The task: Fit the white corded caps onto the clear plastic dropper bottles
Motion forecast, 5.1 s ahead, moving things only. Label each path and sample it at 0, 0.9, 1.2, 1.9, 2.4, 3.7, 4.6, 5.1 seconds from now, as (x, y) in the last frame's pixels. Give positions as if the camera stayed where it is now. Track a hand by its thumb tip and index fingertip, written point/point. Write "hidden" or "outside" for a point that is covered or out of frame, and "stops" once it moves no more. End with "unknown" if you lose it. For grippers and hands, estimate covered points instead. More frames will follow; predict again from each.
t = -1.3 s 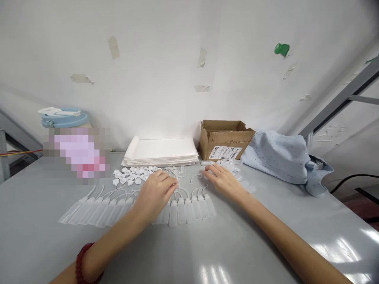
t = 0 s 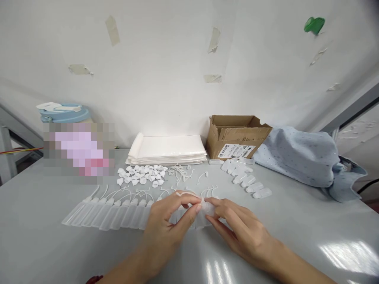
clear plastic dropper bottle: (208, 208) (212, 212) (214, 215) (217, 219) (222, 197) (230, 208) stops
white corded cap: (200, 202) (202, 203) (203, 207) (208, 211) (219, 186) (225, 193) stops
left hand: (197, 204)/(203, 206) (199, 208)/(205, 210) (203, 212)/(205, 208) (207, 216)/(217, 213) (211, 214)/(216, 192) (235, 220)/(225, 202) stops
right hand: (215, 217)/(212, 221) (215, 220)/(207, 202) (214, 223)/(207, 202) (214, 223)/(209, 209) (220, 198)/(222, 191) (232, 194)/(239, 209) stops

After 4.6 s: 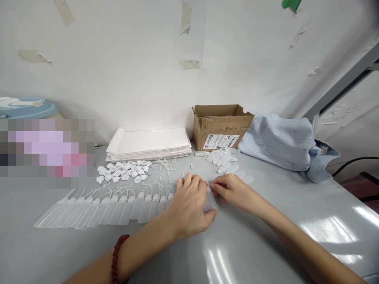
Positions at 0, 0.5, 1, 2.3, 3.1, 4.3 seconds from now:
clear plastic dropper bottle: (211, 200) (213, 199) (221, 196) (210, 200) stops
white corded cap: (208, 185) (208, 185) (216, 183) (205, 188) stops
left hand: (214, 210)/(207, 194) (215, 210)/(208, 193) (213, 204)/(206, 182) (209, 213)/(205, 189) (208, 211)/(208, 193) (214, 219)/(204, 188)
right hand: (213, 185)/(217, 198) (214, 186)/(218, 199) (225, 209)/(213, 183) (217, 213)/(206, 189) (217, 214)/(205, 190) (217, 216)/(206, 190)

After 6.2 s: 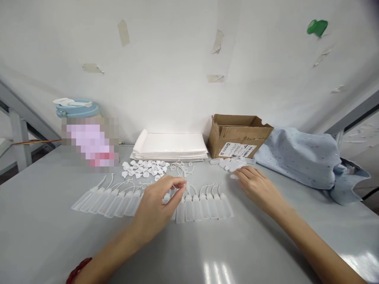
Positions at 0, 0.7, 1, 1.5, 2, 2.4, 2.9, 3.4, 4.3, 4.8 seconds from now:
clear plastic dropper bottle: (235, 175) (210, 212) (210, 215) (213, 223) (214, 224) (217, 224) (216, 223) (216, 224) (229, 204) (237, 206)
white corded cap: (187, 184) (201, 208) (203, 211) (207, 217) (209, 213) (214, 208) (214, 205) (214, 206) (226, 190) (232, 195)
left hand: (182, 189)/(186, 189) (197, 209)/(203, 210) (199, 213)/(207, 214) (207, 221)/(214, 217) (207, 217)/(213, 218) (207, 227)/(217, 203) (208, 223)/(216, 208) (210, 224)/(216, 207) (217, 215)/(217, 190) (204, 213)/(206, 196)
right hand: (242, 178)/(234, 176) (216, 217)/(207, 205) (216, 219)/(206, 207) (215, 227)/(207, 209) (212, 222)/(209, 212) (212, 219)/(216, 209) (214, 215)/(218, 206) (217, 204)/(221, 209) (229, 198)/(233, 193) (236, 199)/(238, 197)

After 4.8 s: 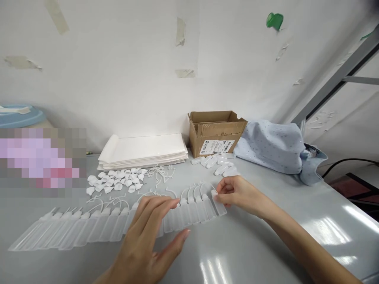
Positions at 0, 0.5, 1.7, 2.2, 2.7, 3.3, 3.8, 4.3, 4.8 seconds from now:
clear plastic dropper bottle: hidden hidden hidden (219, 173) (220, 172) (217, 170) (196, 210) (196, 217) (197, 227)
white corded cap: hidden hidden hidden (166, 178) (165, 177) (153, 157) (182, 204) (188, 210) (192, 208)
left hand: (179, 224)/(180, 205) (172, 223)/(175, 197) (148, 186)/(151, 186) (158, 180)/(166, 182) (161, 177)/(165, 180) (152, 157)/(152, 158) (172, 211)/(182, 212) (175, 228)/(190, 226) (178, 231)/(188, 226)
right hand: (217, 198)/(219, 195) (216, 200)/(216, 199) (228, 169)/(222, 170) (224, 172)/(215, 172) (225, 173)/(214, 171) (221, 172)/(213, 170) (201, 214)/(194, 200) (197, 224)/(191, 206) (196, 224)/(189, 207)

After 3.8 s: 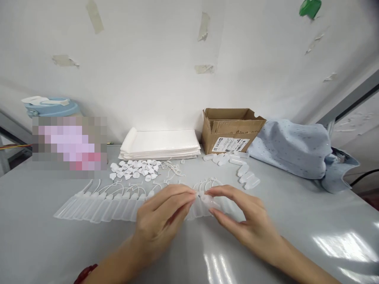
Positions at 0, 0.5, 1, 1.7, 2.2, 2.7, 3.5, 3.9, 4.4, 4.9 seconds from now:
clear plastic dropper bottle: (209, 202) (210, 209) (210, 217) (211, 216) (211, 218) (239, 190) (236, 201) stops
white corded cap: (197, 195) (202, 202) (205, 200) (207, 199) (211, 199) (233, 179) (230, 190) stops
left hand: (188, 200)/(198, 201) (191, 216)/(206, 215) (194, 219)/(203, 215) (203, 225)/(207, 208) (206, 221)/(213, 207) (199, 216)/(205, 199) (190, 212)/(198, 197) (191, 211)/(199, 198) (189, 206)/(198, 192) (176, 185)/(179, 177)
right hand: (214, 207)/(209, 193) (210, 215)/(206, 198) (210, 215)/(203, 198) (212, 210)/(208, 200) (209, 214)/(211, 207) (233, 182)/(234, 190) (235, 194)/(237, 204) (234, 196)/(238, 204) (234, 194)/(233, 194) (243, 179)/(240, 181)

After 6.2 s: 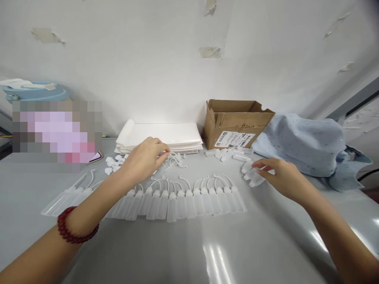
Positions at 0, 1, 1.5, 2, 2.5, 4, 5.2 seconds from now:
clear plastic dropper bottle: (257, 181) (257, 181) (257, 181) (257, 181) (257, 181) (206, 224) (202, 220)
white corded cap: (169, 154) (173, 143) (164, 150) (151, 168) (161, 172) (195, 213) (202, 206)
left hand: (168, 152)/(169, 156) (169, 141)/(174, 143) (166, 152)/(164, 146) (149, 172)/(144, 171) (160, 178)/(155, 179) (195, 218)/(197, 223) (192, 226)/(196, 203)
right hand: (261, 170)/(252, 169) (256, 168)/(249, 167) (251, 167)/(244, 166) (260, 172)/(255, 166) (259, 184)/(251, 181) (206, 234)/(192, 214) (199, 220)/(202, 214)

